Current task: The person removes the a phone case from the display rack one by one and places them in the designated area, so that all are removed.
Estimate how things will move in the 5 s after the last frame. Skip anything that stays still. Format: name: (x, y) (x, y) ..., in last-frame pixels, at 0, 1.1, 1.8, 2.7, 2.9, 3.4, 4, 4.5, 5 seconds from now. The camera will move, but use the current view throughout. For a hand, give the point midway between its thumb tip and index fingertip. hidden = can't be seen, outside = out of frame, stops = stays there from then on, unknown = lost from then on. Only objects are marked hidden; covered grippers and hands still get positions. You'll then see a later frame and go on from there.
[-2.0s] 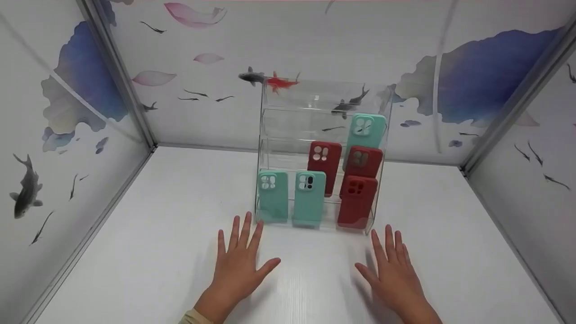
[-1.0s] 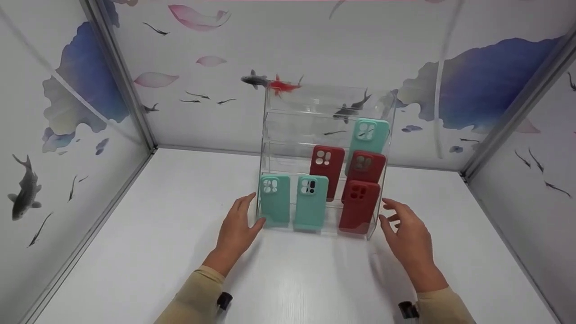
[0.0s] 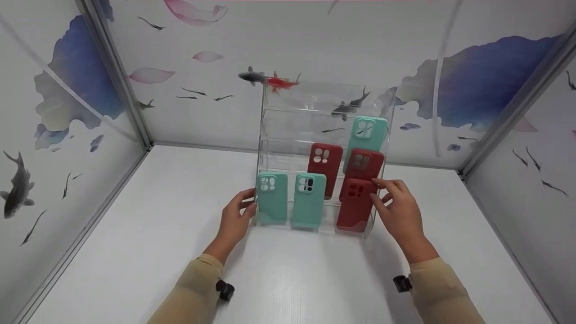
dark red phone case: (355, 205) (358, 205) (313, 228) (267, 275) (267, 277) (265, 282) (266, 287) stops
right hand: (376, 188) (379, 192) (339, 210) (286, 240) (285, 242) (283, 248) (285, 254) (288, 250) (312, 213)

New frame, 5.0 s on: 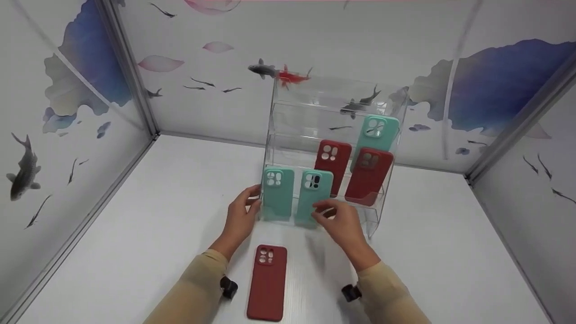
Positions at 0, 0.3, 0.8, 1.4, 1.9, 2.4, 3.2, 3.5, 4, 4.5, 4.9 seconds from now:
mint green phone case: (314, 197) (314, 197) (313, 197) (313, 199) (313, 200) (315, 196) (311, 220) (311, 242) (304, 269) (302, 283) (302, 284)
right hand: (317, 210) (334, 185) (334, 179) (335, 182) (335, 183) (337, 183) (335, 199) (332, 215) (324, 238) (319, 251) (318, 253)

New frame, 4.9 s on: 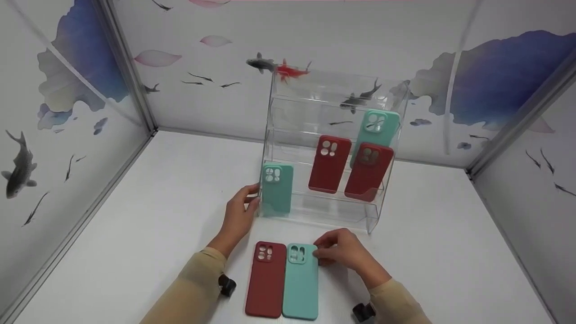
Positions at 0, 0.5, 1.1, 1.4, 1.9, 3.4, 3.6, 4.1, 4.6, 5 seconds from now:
mint green phone case: (276, 190) (276, 190) (276, 190) (276, 190) (276, 190) (297, 188) (301, 190) (315, 199) (338, 225) (342, 264)
right hand: (317, 249) (318, 251) (309, 210) (305, 182) (295, 172) (318, 175) (322, 177) (338, 184) (361, 202) (361, 233)

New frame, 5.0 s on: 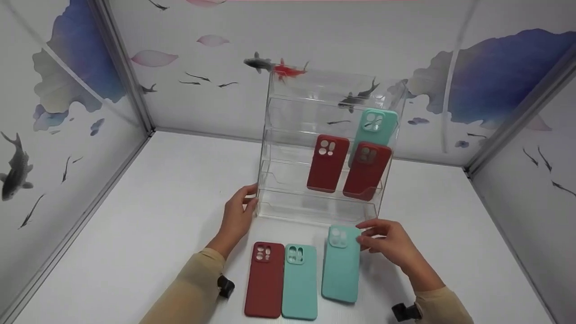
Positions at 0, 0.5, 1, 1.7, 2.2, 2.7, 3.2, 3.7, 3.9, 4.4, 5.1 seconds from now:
mint green phone case: (341, 264) (337, 283) stops
right hand: (360, 232) (351, 252) (348, 252) (348, 256) (372, 209) (395, 159) (390, 156) (394, 161) (393, 162) (402, 161) (408, 158)

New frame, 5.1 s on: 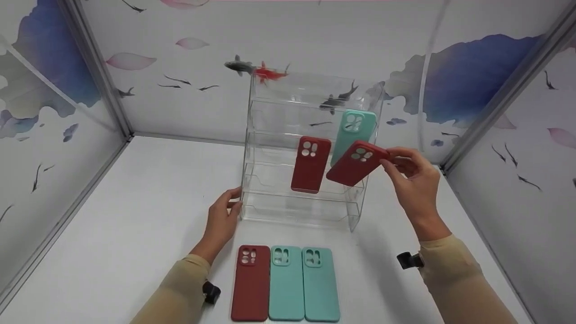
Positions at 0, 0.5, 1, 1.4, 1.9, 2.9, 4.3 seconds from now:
dark red phone case: (356, 164) (357, 170) (353, 201) (354, 222) (358, 243) (352, 270) (353, 284)
right hand: (387, 157) (390, 162) (379, 181) (374, 198) (375, 215) (365, 238) (363, 252)

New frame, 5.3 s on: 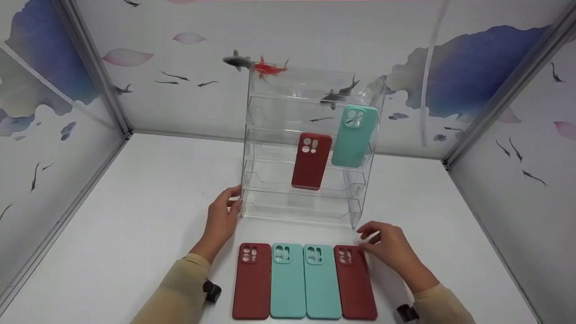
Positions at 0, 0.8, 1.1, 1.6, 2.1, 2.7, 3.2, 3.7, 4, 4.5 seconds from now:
dark red phone case: (311, 161) (311, 161) (311, 161) (311, 161) (310, 163) (315, 160) (334, 154) (353, 173) (369, 182) (391, 202)
right hand: (362, 238) (351, 176) (345, 161) (336, 142) (331, 143) (337, 144) (360, 140) (381, 159) (396, 167) (420, 184)

